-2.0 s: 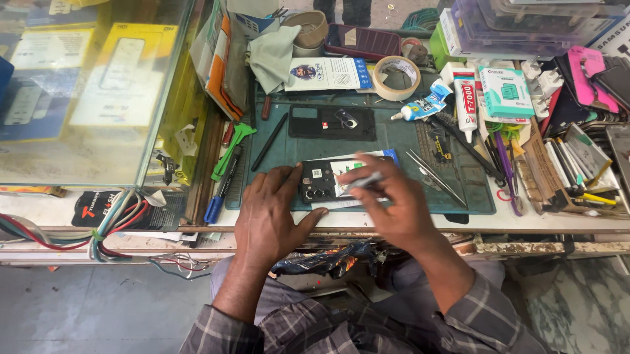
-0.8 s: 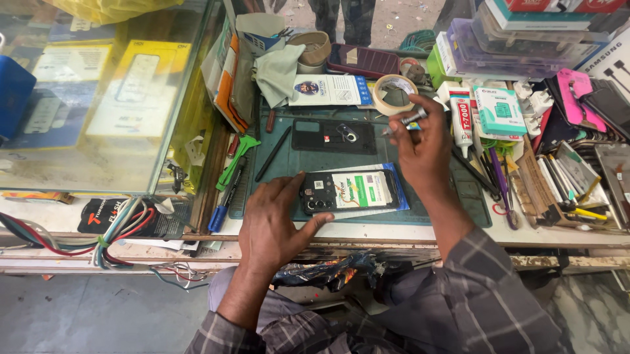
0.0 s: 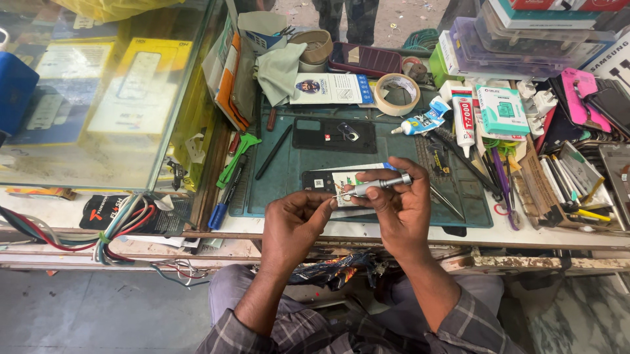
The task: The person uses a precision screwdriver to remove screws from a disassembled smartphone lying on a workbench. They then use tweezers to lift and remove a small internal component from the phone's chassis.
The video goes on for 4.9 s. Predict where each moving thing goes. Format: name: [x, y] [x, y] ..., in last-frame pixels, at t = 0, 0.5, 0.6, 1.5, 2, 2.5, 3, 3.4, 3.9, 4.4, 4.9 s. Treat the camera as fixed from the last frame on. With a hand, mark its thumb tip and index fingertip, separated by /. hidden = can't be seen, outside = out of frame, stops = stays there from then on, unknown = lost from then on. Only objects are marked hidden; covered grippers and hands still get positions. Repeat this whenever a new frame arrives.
silver precision screwdriver: [376, 185] [376, 188] [377, 188] [372, 192] [345, 157] [330, 160] [336, 156] [338, 155] [334, 154] [390, 135] [406, 176]
left hand: [332, 204]/[331, 200] [334, 211]/[330, 210] [333, 212]/[330, 209] [334, 217]/[333, 210] [318, 216]/[295, 182] [319, 216]/[295, 183] [320, 216]/[298, 185] [323, 214]/[301, 183] [325, 212]/[305, 181] [325, 211]/[302, 179] [322, 212]/[302, 167]
right hand: [372, 189]/[391, 159] [372, 194]/[387, 159] [372, 195]/[387, 161] [360, 199]/[375, 162] [331, 163]/[340, 127] [315, 175]/[318, 130] [316, 170]/[316, 122] [321, 168]/[322, 123] [320, 169]/[316, 123] [378, 142]/[387, 100] [384, 183]/[397, 179]

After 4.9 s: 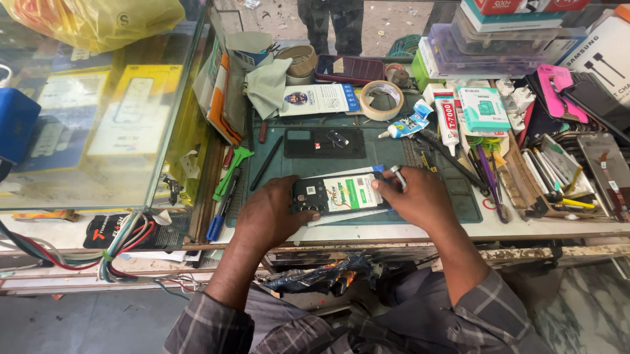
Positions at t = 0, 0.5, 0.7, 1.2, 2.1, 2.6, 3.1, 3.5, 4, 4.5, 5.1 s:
silver precision screwdriver: [399, 177] [403, 170] [408, 164] [411, 194] [423, 180] [423, 183] [429, 182] stops
left hand: [316, 216]/[294, 175] [305, 208]/[292, 180] [302, 190]/[291, 177] [312, 202]/[308, 196] [301, 219]/[296, 215] [240, 281]/[232, 282] [213, 298]/[207, 298] [258, 281]/[255, 272] [294, 199]/[292, 191] [300, 191]/[295, 193] [324, 202]/[318, 204]
right hand: [374, 185]/[387, 180] [378, 178]/[382, 169] [384, 172]/[386, 160] [401, 198]/[396, 186] [416, 184]/[419, 161] [408, 186]/[411, 182] [405, 193]/[405, 191] [372, 214]/[376, 181] [373, 212]/[377, 168] [372, 207]/[375, 165] [371, 208]/[373, 164]

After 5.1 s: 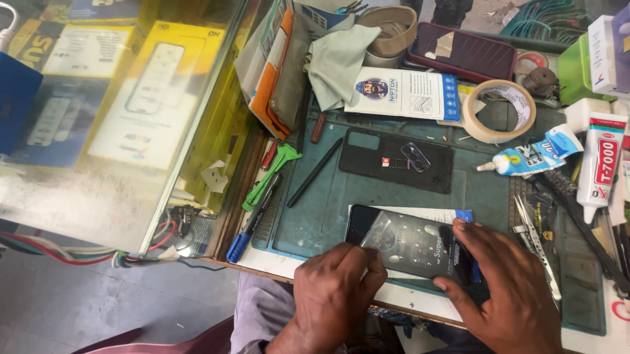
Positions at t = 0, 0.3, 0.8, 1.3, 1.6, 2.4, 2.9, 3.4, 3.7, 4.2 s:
left hand: [375, 260]/[366, 263] [372, 261]/[365, 261] [361, 271]/[355, 248] [242, 329]/[237, 324] [182, 311]/[175, 305] [185, 240]/[155, 229] [191, 211]/[147, 198] [183, 212]/[128, 201] [179, 208]/[120, 199] [185, 227]/[110, 218]
right hand: [437, 279]/[461, 223] [436, 280]/[461, 223] [407, 290]/[418, 216] [388, 285]/[398, 219] [385, 287]/[404, 227] [410, 256]/[425, 244] [392, 279]/[412, 268] [396, 293]/[412, 279] [402, 299]/[418, 285] [518, 327]/[512, 296]

